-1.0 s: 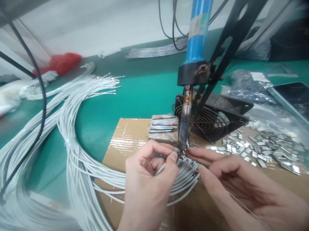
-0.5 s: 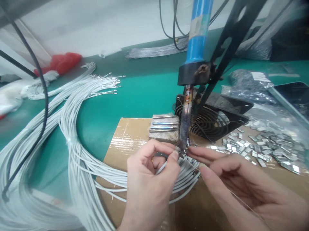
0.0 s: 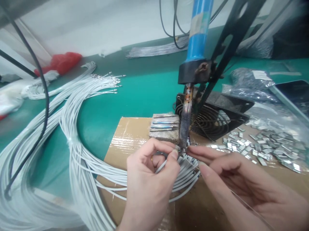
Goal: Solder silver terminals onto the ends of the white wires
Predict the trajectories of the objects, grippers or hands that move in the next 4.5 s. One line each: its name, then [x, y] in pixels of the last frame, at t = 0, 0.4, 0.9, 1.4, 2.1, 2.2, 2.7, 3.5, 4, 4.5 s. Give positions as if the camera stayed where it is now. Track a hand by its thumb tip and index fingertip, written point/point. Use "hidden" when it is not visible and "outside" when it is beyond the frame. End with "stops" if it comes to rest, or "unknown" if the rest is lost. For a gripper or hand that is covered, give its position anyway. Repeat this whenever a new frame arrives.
thin silver solder wire: [241, 200] [239, 198] [236, 195] [235, 195] [235, 197] [235, 197] [234, 195] [235, 197] [231, 195] hidden
right hand: [196, 164]/[206, 183] [196, 163]/[206, 179] [196, 167]/[204, 180] [194, 166]/[202, 178] [194, 166]/[202, 180] [194, 166]/[203, 180] [193, 166]/[202, 178] [193, 164]/[201, 177] [191, 168]/[200, 176] unknown

